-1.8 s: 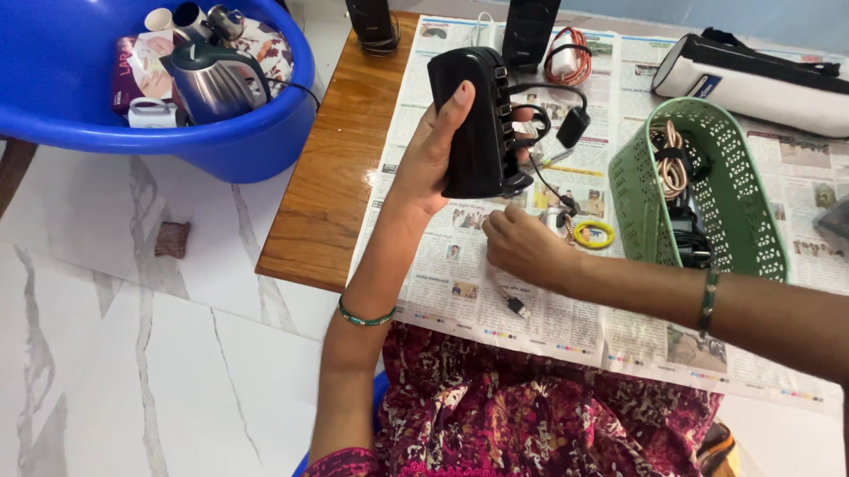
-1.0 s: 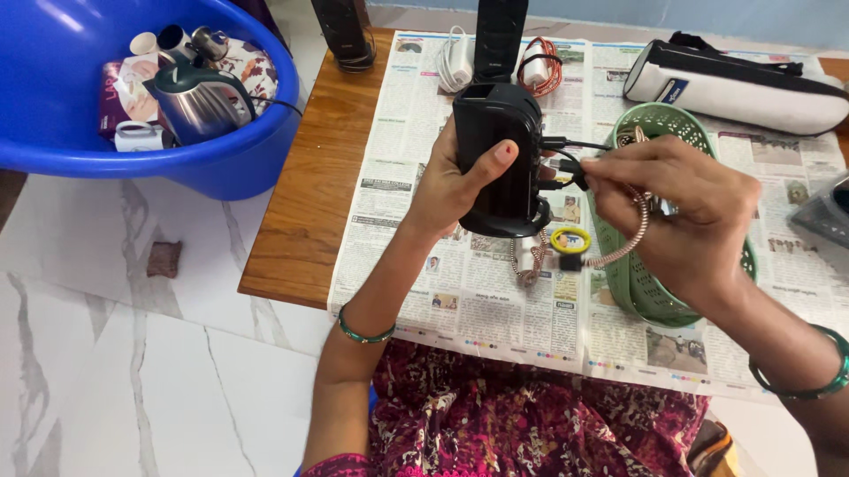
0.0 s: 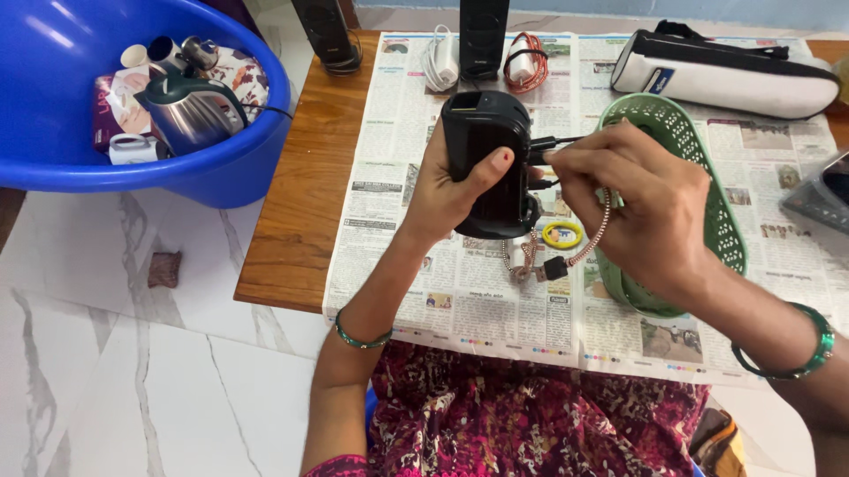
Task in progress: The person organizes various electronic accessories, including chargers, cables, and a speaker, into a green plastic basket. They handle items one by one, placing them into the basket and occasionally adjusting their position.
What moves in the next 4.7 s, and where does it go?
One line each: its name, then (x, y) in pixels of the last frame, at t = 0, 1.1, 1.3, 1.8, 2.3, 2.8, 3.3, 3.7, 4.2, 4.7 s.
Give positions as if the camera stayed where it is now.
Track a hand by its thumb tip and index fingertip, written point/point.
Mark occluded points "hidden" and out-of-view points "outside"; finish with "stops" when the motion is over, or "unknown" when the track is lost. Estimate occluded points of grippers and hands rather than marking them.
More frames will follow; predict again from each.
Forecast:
glossy black speaker with rear cables: (488, 163) (446, 69) (365, 68) (410, 118) (635, 114) (650, 153) (658, 154) (671, 152) (650, 148) (650, 148)
short braided USB cable: (601, 225) (600, 41) (518, 23) (535, 127) (798, 128) (713, 166) (714, 168) hidden hidden hidden
green plastic basket: (677, 212) (677, 212) (677, 212) (677, 212) (677, 212) (677, 212) (677, 212) (677, 212) (677, 212) (653, 211)
left hand: (503, 155)/(497, 120) (409, 24)/(476, 11) (318, 16)/(387, 4) (399, 82)/(431, 71) (654, 72)/(654, 84) (654, 122)/(621, 131) (672, 132)/(621, 134) (650, 174)/(646, 135) (584, 178)/(582, 159) (469, 138)/(454, 125)
right hand: (565, 167)/(556, 154) (474, 204)/(467, 137) (489, 182)/(473, 173) (636, 15)/(617, 38) (826, 41)/(803, 54) (714, 121)/(694, 113) (701, 125)/(679, 118) (716, 132)/(707, 120) (737, 186)/(748, 152) (708, 240)/(720, 190)

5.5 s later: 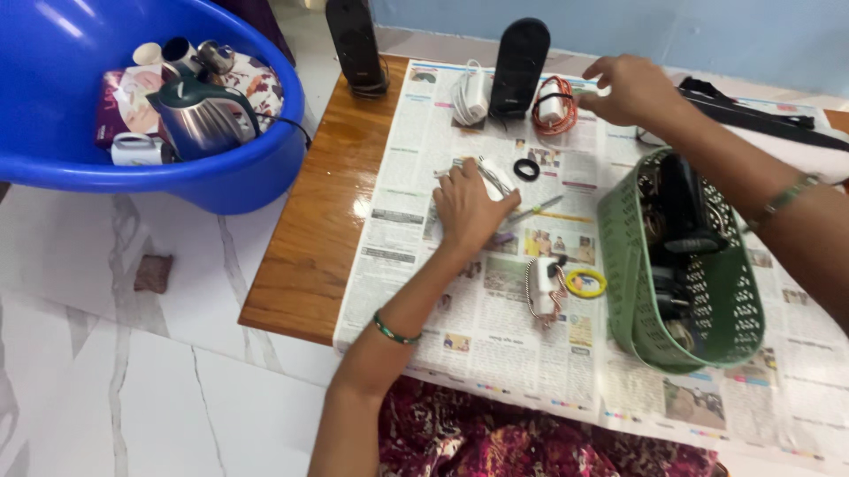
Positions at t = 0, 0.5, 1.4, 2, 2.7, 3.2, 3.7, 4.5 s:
white charger with orange cable: (554, 106) (560, 111) (762, 223) (691, 272) (673, 262) (693, 266) stops
white charger with braided brown cable: (545, 288) (545, 288) (545, 288) (545, 288) (545, 288) (536, 278) (718, 272) (675, 304)
white charger with coiled white cable: (494, 180) (491, 187) (479, 165) (503, 180) (491, 179) stops
left hand: (519, 196)/(470, 164) (520, 194)/(472, 174) (555, 194)/(528, 169) (522, 167)/(511, 162) (567, 225)/(535, 195) (538, 280)/(539, 249) (725, 311)/(717, 258) (648, 314)/(647, 283)
right hand: (576, 101)/(588, 73) (537, 121)/(560, 83) (775, 262)/(747, 178) (700, 306)/(679, 235) (693, 284)/(684, 239) (755, 261)/(754, 249) (734, 322)/(724, 263) (693, 321)/(690, 287)

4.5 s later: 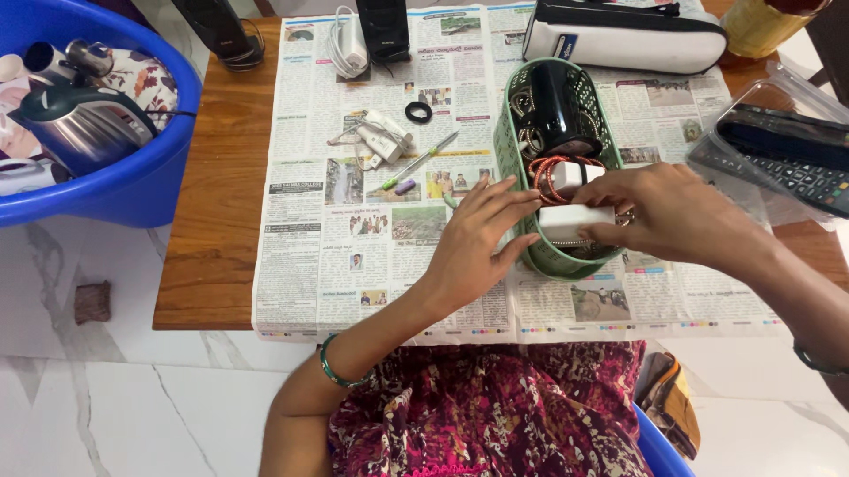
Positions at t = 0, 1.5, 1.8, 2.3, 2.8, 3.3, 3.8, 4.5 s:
green plastic basket: (558, 172) (559, 171) (577, 182) stops
white charger with braided brown cable: (577, 224) (576, 228) (592, 234) stops
white charger with coiled white cable: (382, 136) (382, 136) (382, 136) (393, 132) (591, 79) (608, 59) (612, 62) (552, 105)
left hand: (539, 238)/(537, 208) (538, 250)/(536, 209) (437, 166)/(407, 125) (415, 160)/(380, 104) (592, 139)/outside (563, 80)/(561, 56) (537, 64)/(540, 52) (523, 100)/(533, 85)
right hand: (586, 236)/(583, 204) (577, 239)/(572, 206) (582, 211)/(585, 189) (573, 146)/(569, 130) (614, 84)/(600, 49) (635, 63)/(616, 29) (632, 66)/(620, 49) (535, 107)/(575, 86)

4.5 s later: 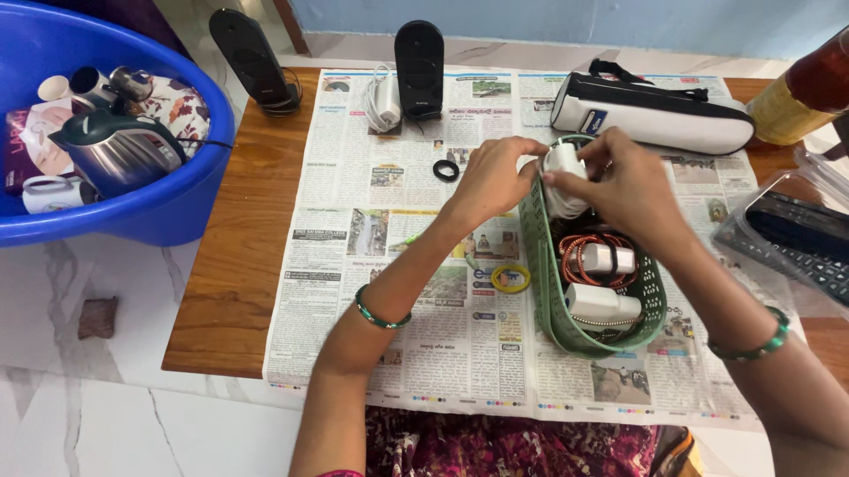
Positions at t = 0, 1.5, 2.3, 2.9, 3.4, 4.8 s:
green plastic basket: (592, 252) (347, 229) (310, 237) (307, 235) (281, 240) (281, 240)
white charger with coiled white cable: (565, 178) (254, 178) stops
white charger with loosely wound white cable: (383, 101) (383, 101) (375, 94) (391, 156) (473, 283) (389, 264)
pen with green cap: (433, 220) (433, 220) (433, 220) (433, 220) (433, 220) (439, 241)
left hand: (537, 167)/(547, 153) (296, 197)/(299, 198) (255, 218)/(260, 202) (252, 217)/(250, 200) (460, 314)/(416, 246) (415, 284)/(400, 256)
right hand: (548, 179)/(588, 160) (385, 222)/(395, 232) (360, 143)/(359, 70) (381, 196)/(376, 135) (478, 323)/(486, 241) (455, 242)/(460, 231)

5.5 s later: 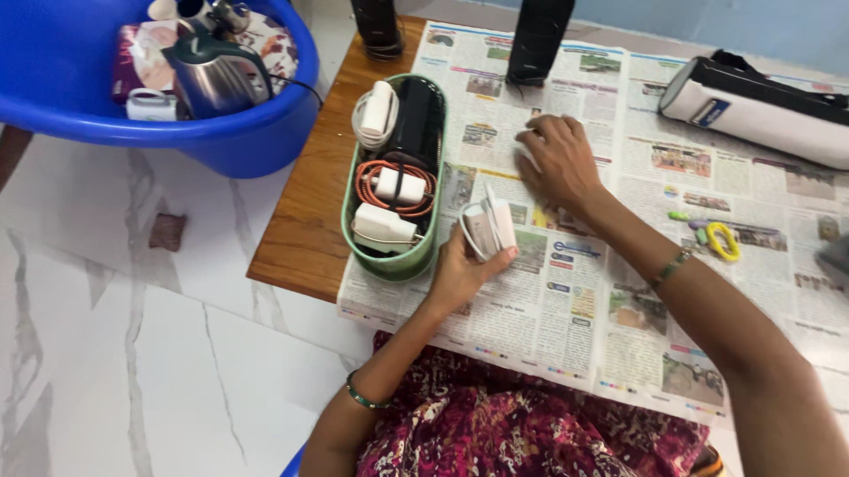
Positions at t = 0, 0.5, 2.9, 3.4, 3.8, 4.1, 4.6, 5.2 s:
white charger with loosely wound white cable: (488, 225) (485, 229) (484, 227) (479, 233) (497, 227) (519, 223) (502, 219) (533, 230)
black oval speaker with wrapped cord: (377, 27) (377, 27) hidden (590, 78) (639, 146) (695, 136) (772, 101) (821, 88)
left hand: (511, 253)/(492, 221) (511, 258)/(494, 220) (515, 253)/(495, 215) (509, 257)/(484, 219) (513, 252)/(470, 210) (546, 241)/(489, 193) (532, 245)/(510, 261) (756, 140)/(672, 83)
right hand: (520, 154)/(526, 140) (672, 188)/(681, 192) unknown

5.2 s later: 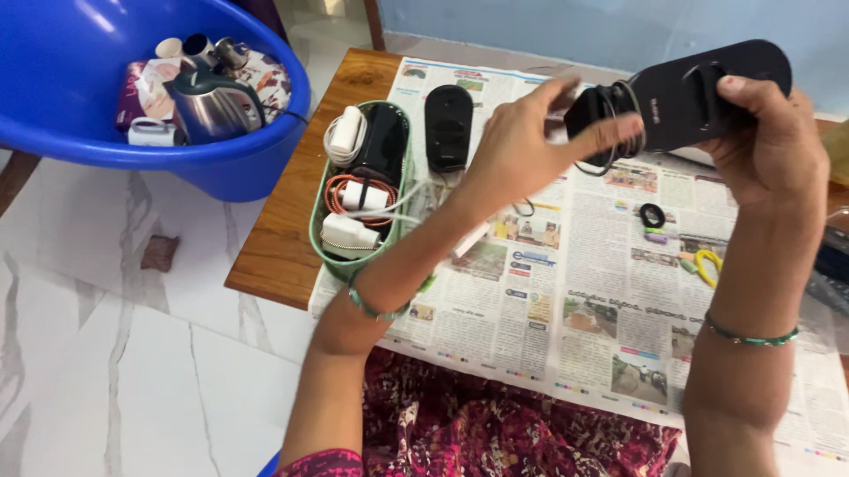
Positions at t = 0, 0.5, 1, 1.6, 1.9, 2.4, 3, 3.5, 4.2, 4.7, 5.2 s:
black oval speaker with wrapped cord: (683, 101) (713, 75) (550, 16) (598, 61) (585, 48) (543, 29) (585, 54) (581, 56) (597, 53) (576, 53) (567, 52)
left hand: (630, 142)/(575, 99) (687, 116)/(664, 124) (577, 42)/(553, 32) (623, 93)/(616, 88) (608, 66)/(623, 79) (596, 55)/(579, 43) (614, 74)/(617, 67) (614, 96)/(604, 89) (587, 54)/(607, 58) (585, 58)/(551, 54) (582, 66)/(524, 53)
right hand: (736, 90)/(719, 91) (751, 56)/(724, 39) (638, 119)/(603, 157) (724, 81)/(692, 114) (670, 91)/(653, 119) (668, 108)/(648, 140) (615, 118)/(601, 143) (700, 104)/(678, 128) (649, 116)/(655, 117) (687, 101)/(673, 89) (651, 108)/(650, 101)

